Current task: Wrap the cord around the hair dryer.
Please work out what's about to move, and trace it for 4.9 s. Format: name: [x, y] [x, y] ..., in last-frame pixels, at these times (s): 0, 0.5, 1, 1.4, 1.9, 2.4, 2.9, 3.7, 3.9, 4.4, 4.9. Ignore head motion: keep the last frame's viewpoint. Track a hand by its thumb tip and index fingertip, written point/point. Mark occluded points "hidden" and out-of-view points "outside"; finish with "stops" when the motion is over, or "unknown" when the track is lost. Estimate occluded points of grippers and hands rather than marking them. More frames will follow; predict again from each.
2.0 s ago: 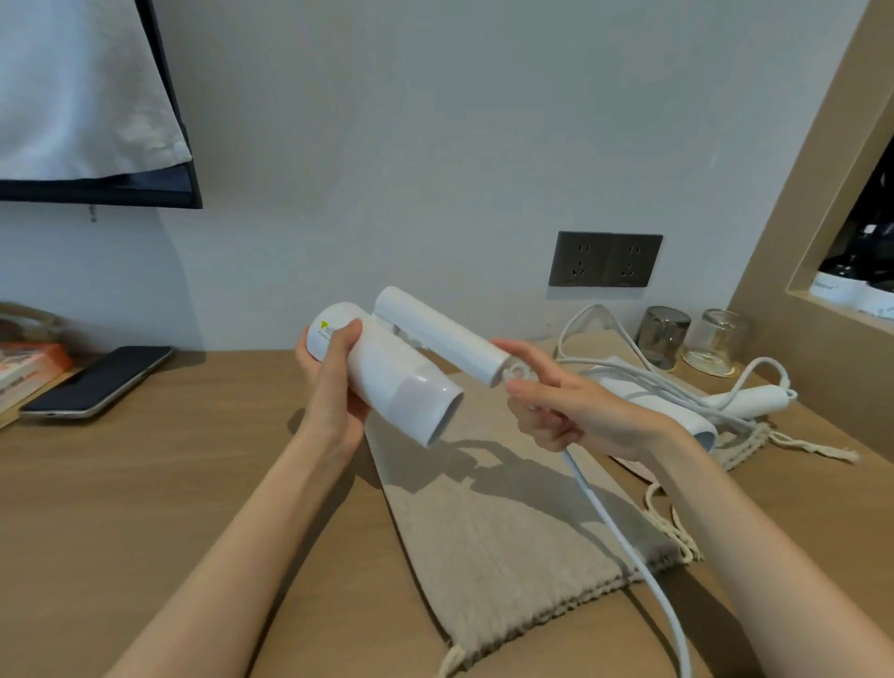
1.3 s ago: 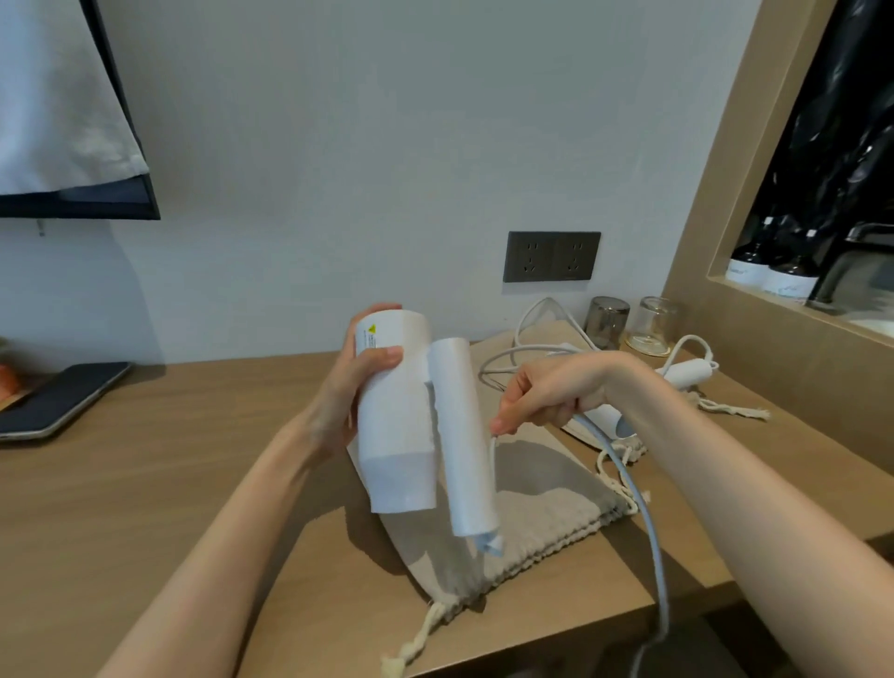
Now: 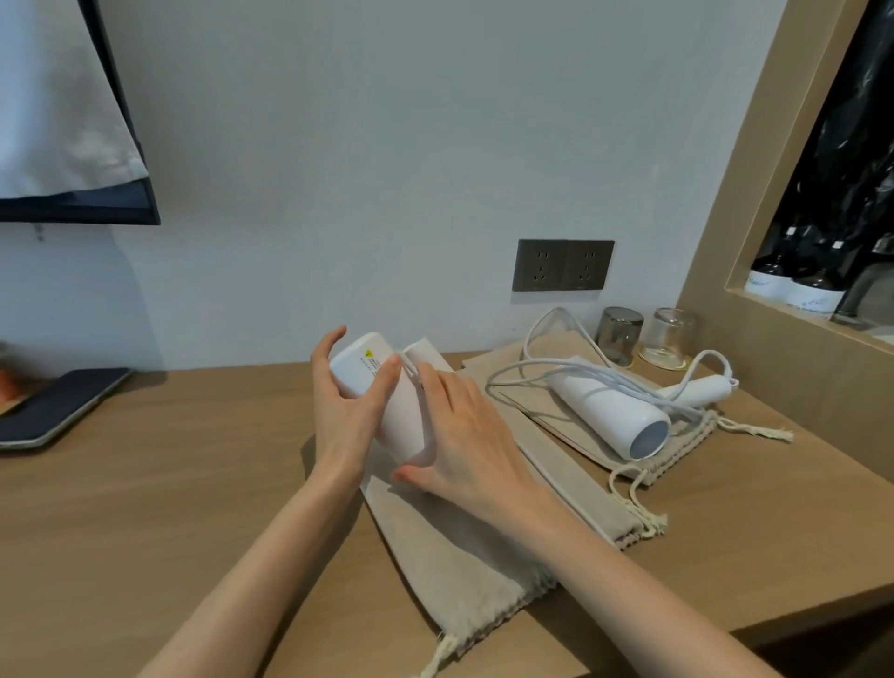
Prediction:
white folding hair dryer with cord: [401, 398] [415, 411] [417, 363] [461, 358] [459, 347] [412, 301] [340, 291] [497, 447] [471, 416] [416, 352] [425, 338]
left hand: [394, 357]/[345, 325] [407, 383]/[394, 353] [385, 332]/[368, 322] [431, 360]/[393, 326] [391, 327]/[394, 313] [381, 328]/[378, 323] [322, 306]/[311, 320] [477, 452]/[457, 396] [456, 424]/[428, 377] [403, 357]/[362, 337] [395, 348]/[370, 337]
right hand: [394, 469]/[414, 364] [434, 460]/[413, 383] [433, 410]/[402, 393] [455, 419]/[440, 446] [459, 405]/[455, 406] [434, 387]/[430, 364] [569, 399]/[538, 410] [512, 334]/[520, 356] [491, 318]/[483, 346] [440, 365]/[415, 374] [421, 392]/[414, 429]

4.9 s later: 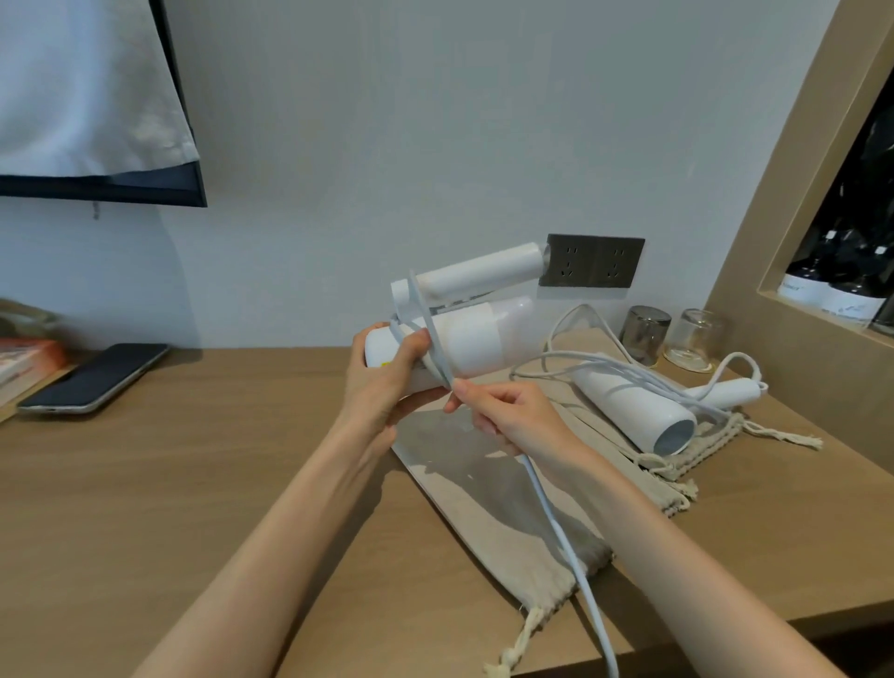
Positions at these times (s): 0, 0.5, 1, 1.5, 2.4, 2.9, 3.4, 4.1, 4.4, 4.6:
white folding hair dryer with cord: [458, 326] [474, 317] [474, 319] [454, 299] [494, 378] [503, 424] [466, 373] [442, 345] [443, 342] [464, 344]
left hand: [429, 334]/[403, 323] [440, 327]/[418, 308] [446, 337]/[416, 308] [427, 322]/[394, 301] [460, 378]/[452, 337] [484, 426]/[469, 372] [465, 379]/[426, 339] [410, 328]/[390, 337] [415, 323]/[395, 330] [450, 358]/[411, 334]
right hand: [453, 377]/[444, 413] [461, 384]/[457, 370] [463, 384]/[466, 353] [448, 371]/[449, 333] [575, 367]/[584, 384] [514, 335]/[509, 346] [499, 322]/[497, 329] [460, 410]/[433, 361] [461, 404]/[447, 403] [466, 402]/[457, 392]

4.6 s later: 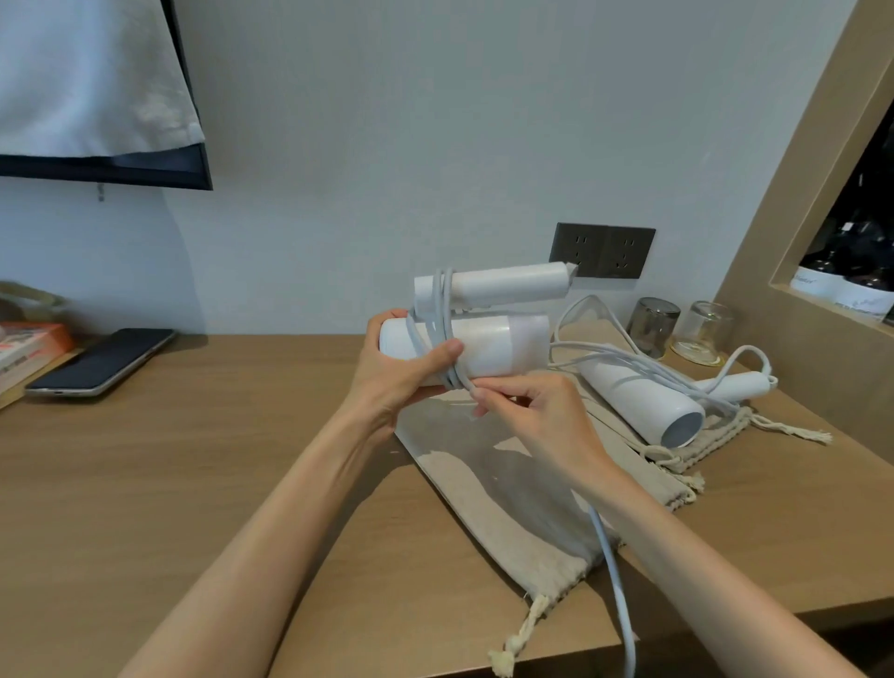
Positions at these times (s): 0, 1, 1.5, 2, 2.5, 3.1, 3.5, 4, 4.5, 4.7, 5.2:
white folding hair dryer with cord: [471, 331] [463, 298] [470, 328] [481, 371] [471, 370] [464, 364] [448, 340] [448, 324] [449, 308] [460, 318] [481, 385]
left hand: [457, 346]/[417, 321] [443, 325]/[428, 305] [436, 348]/[430, 311] [466, 399]/[447, 330] [471, 394]/[436, 338] [475, 381]/[432, 335] [437, 337]/[395, 316] [432, 316]/[400, 313] [417, 303]/[400, 300] [422, 303]/[409, 299] [449, 367]/[453, 332]
right hand: [473, 390]/[463, 380] [537, 358]/[531, 381] [528, 315]/[538, 322] [516, 290]/[505, 319] [485, 302]/[508, 332] [499, 303]/[494, 338] [477, 319]/[460, 332] [461, 341]/[460, 378] [465, 365]/[464, 404] [481, 383]/[500, 402] [539, 359]/[534, 366]

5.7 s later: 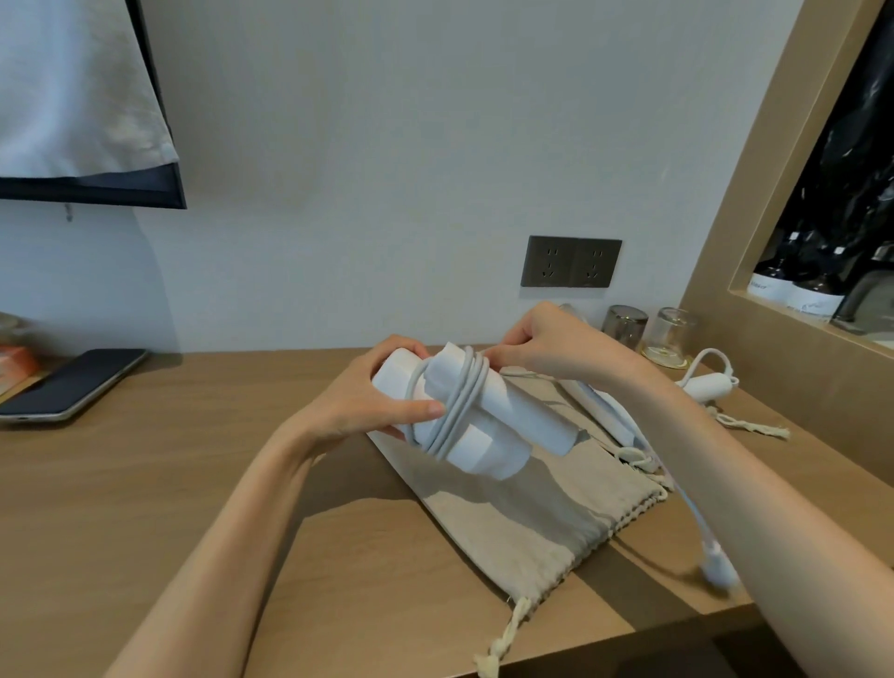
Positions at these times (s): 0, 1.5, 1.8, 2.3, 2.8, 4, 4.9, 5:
white folding hair dryer with cord: [458, 412] [403, 376] [409, 375] [416, 380] [410, 378] [467, 374] [432, 384] [432, 385]
left hand: [441, 408]/[432, 364] [372, 359]/[372, 327] [403, 378]/[418, 344] [393, 364]/[413, 371] [455, 437]/[422, 419] [455, 372]/[447, 386] [395, 293]/[411, 301] [401, 299]/[411, 302]
right hand: [473, 351]/[500, 377] [419, 407]/[425, 351] [434, 409]/[421, 359] [483, 357]/[473, 341] [477, 375]/[482, 359] [490, 298]/[487, 270] [455, 300]/[424, 312] [469, 290]/[421, 313]

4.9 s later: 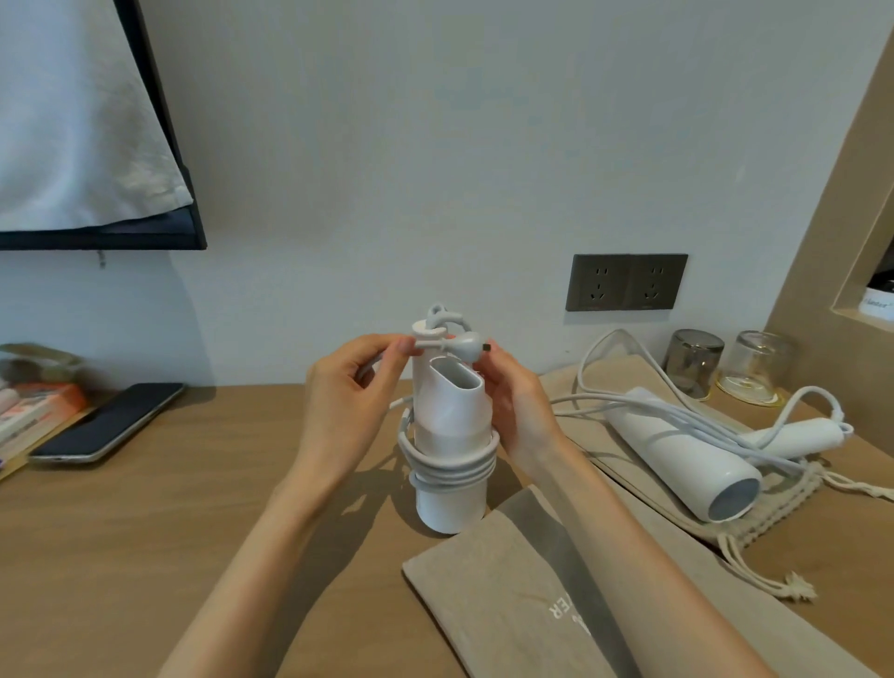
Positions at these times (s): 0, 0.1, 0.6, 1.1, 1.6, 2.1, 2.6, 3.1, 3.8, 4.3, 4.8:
white folding hair dryer with cord: [450, 440] [450, 442] [452, 446] [453, 444] [449, 445] [465, 449] [478, 454] [468, 454] [468, 455] [466, 456] [439, 459]
left hand: [404, 338]/[423, 346] [411, 345]/[423, 347] [418, 338]/[425, 341] [452, 349]/[449, 334] [458, 352]/[453, 343] [463, 352]/[462, 345] [485, 358]/[475, 356] [466, 338]/[463, 363] [472, 356]/[481, 357] [468, 355]/[476, 352] [414, 355]/[432, 347]
right hand: [479, 339]/[445, 353] [494, 329]/[442, 352] [473, 359]/[463, 337] [485, 360]/[479, 335] [487, 361]/[488, 337] [478, 369]/[492, 329] [491, 360]/[492, 326] [504, 354]/[488, 346] [530, 337]/[538, 323] [592, 309]/[571, 298] [528, 341]/[512, 363]

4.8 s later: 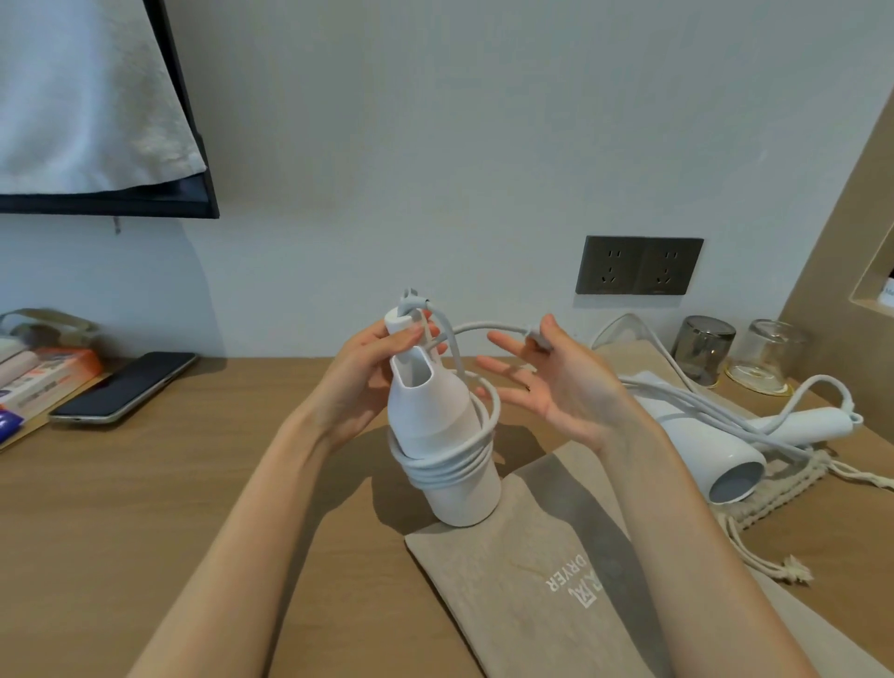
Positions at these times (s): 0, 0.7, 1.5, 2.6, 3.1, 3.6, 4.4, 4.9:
white folding hair dryer with cord: [443, 431] [451, 433] [453, 436] [419, 440] [451, 461] [409, 417] [406, 409] [434, 368]
left hand: [421, 326]/[440, 320] [439, 328]/[449, 321] [409, 333]/[420, 347] [376, 363]/[360, 351] [399, 401]/[408, 388] [323, 392]/[361, 370] [408, 446]/[394, 361] [439, 392]/[415, 329]
right hand: [536, 318]/[518, 339] [604, 292]/[572, 288] [569, 326]/[534, 321] [563, 300]/[542, 306] [560, 312]/[547, 323] [488, 391]/[481, 388] [431, 447]/[442, 370] [452, 395]/[462, 336]

